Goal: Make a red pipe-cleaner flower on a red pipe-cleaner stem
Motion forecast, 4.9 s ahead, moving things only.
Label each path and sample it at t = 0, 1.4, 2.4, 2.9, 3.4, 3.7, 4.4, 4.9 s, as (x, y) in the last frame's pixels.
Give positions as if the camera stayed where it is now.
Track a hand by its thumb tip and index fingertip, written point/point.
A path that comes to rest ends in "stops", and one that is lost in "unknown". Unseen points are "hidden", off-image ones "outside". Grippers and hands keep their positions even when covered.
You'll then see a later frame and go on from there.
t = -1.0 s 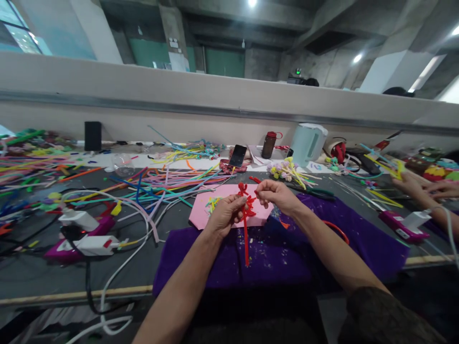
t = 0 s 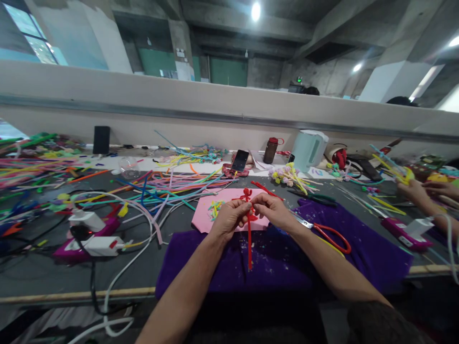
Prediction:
left hand: (251, 204)/(250, 210) (253, 204)/(251, 212) (255, 206)/(251, 214) (253, 204)/(252, 215) (255, 206)/(252, 214) (256, 210)/(252, 217) stops
right hand: (255, 207)/(251, 206) (257, 209)/(251, 205) (257, 206)/(256, 211) stops

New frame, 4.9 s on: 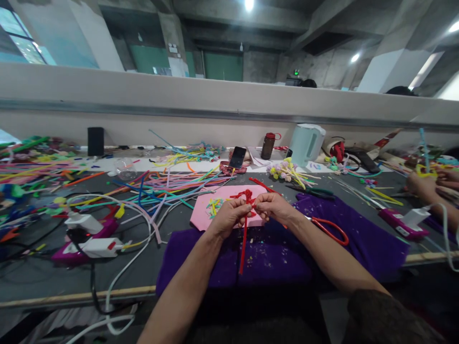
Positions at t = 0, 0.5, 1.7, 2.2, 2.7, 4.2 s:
red pipe-cleaner flower on a red stem: (245, 230) (245, 230) (245, 232) (238, 231) (233, 234) (233, 234)
left hand: (253, 206)/(248, 212) (253, 206)/(249, 212) (254, 209)/(249, 215) (253, 207)/(248, 213) (256, 216)/(250, 223) (255, 218)/(254, 224)
right hand: (257, 207)/(257, 208) (259, 206)/(256, 207) (256, 208)/(256, 211) (268, 200)/(267, 200) (269, 204)/(267, 205) (263, 212)/(261, 214)

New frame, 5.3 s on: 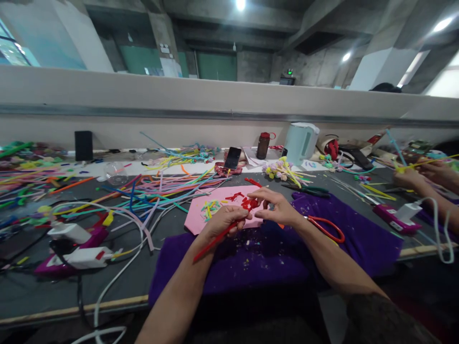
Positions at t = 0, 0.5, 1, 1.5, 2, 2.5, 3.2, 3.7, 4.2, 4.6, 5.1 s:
red pipe-cleaner flower on a red stem: (227, 231) (226, 232) (226, 231) (228, 234) (228, 233) (226, 236) (226, 237) (238, 224) (258, 217) (262, 225) (264, 225)
left hand: (248, 212)/(251, 220) (248, 212)/(250, 219) (247, 211)/(250, 218) (251, 210)/(250, 218) (251, 209)/(251, 217) (252, 215)/(252, 221) (251, 214)/(253, 220) (245, 203)/(248, 204) (247, 207)/(247, 199) (245, 210)/(242, 192) (241, 209)/(242, 199)
right hand: (256, 215)/(248, 197) (254, 216)/(247, 201) (255, 213)/(249, 192) (251, 211)/(246, 194) (253, 208)/(246, 197) (254, 215)/(247, 204) (254, 211)/(251, 207) (252, 204)/(251, 208) (251, 207)/(254, 211) (251, 214)/(254, 218) (252, 218)/(254, 220)

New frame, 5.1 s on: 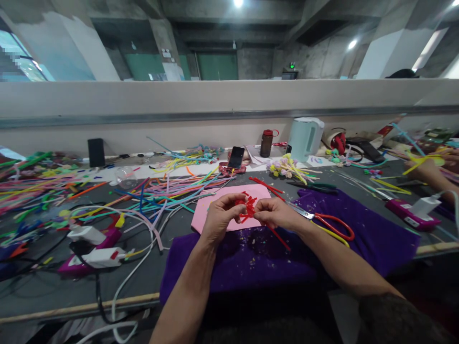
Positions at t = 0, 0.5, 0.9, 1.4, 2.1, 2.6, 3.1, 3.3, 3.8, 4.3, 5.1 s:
red pipe-cleaner flower on a red stem: (268, 224) (268, 222) (270, 223) (258, 228) (254, 235) (251, 236) (239, 237) (231, 239) (235, 238) (235, 237) (249, 234)
left hand: (245, 208)/(245, 198) (241, 201)/(242, 197) (228, 192)/(237, 194) (248, 204)/(246, 207) (253, 207)/(250, 212) (254, 209)/(251, 213) (250, 208)/(247, 212) (253, 215)/(250, 223) (259, 222)/(256, 230) (258, 220)/(254, 228) (249, 206)/(248, 212)
right hand: (256, 217)/(258, 218) (255, 215)/(258, 217) (257, 208)/(260, 213) (251, 212)/(254, 218) (257, 201)/(257, 204) (256, 201)/(257, 207) (260, 199)/(255, 200) (266, 219)/(254, 194) (268, 226)/(259, 216) (266, 223)/(262, 217) (256, 209)/(257, 215)

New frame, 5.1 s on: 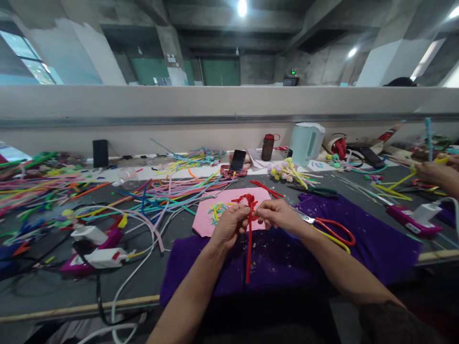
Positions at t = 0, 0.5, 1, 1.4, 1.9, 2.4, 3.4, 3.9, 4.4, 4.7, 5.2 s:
red pipe-cleaner flower on a red stem: (250, 237) (260, 230) (254, 237) (252, 240) (249, 241) (246, 242) (245, 238) (255, 236) stops
right hand: (258, 211)/(259, 218) (252, 216)/(257, 222) (260, 203)/(261, 209) (260, 204)/(259, 207) (260, 204)/(261, 210) (259, 204)/(260, 211) (257, 206)/(254, 211) (258, 206)/(259, 211) (259, 206)/(259, 210) (258, 206)/(260, 212) (263, 201)/(261, 211)

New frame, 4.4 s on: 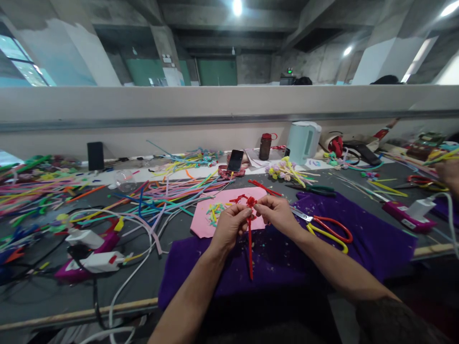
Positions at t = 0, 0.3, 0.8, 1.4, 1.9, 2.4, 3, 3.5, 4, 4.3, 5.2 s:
red pipe-cleaner flower on a red stem: (250, 236) (249, 237) (250, 236) (255, 231) (250, 228) (234, 231) (229, 229) (228, 231) (229, 230) (232, 232) (236, 232)
left hand: (252, 209)/(250, 215) (253, 210)/(251, 216) (247, 207)/(246, 212) (248, 207)/(248, 208) (245, 205)/(244, 208) (236, 202)/(237, 203) (231, 200)/(233, 201) (230, 201)/(233, 202) (231, 201)/(234, 202) (238, 203)/(239, 205) (242, 205)/(244, 207)
right hand: (256, 206)/(257, 210) (256, 206)/(257, 212) (260, 201)/(258, 211) (251, 212)/(254, 220) (260, 205)/(259, 210) (268, 204)/(270, 207) (265, 209)/(266, 212) (252, 200)/(250, 201) (258, 196)/(255, 197) (261, 200)/(258, 201) (264, 204)/(261, 207)

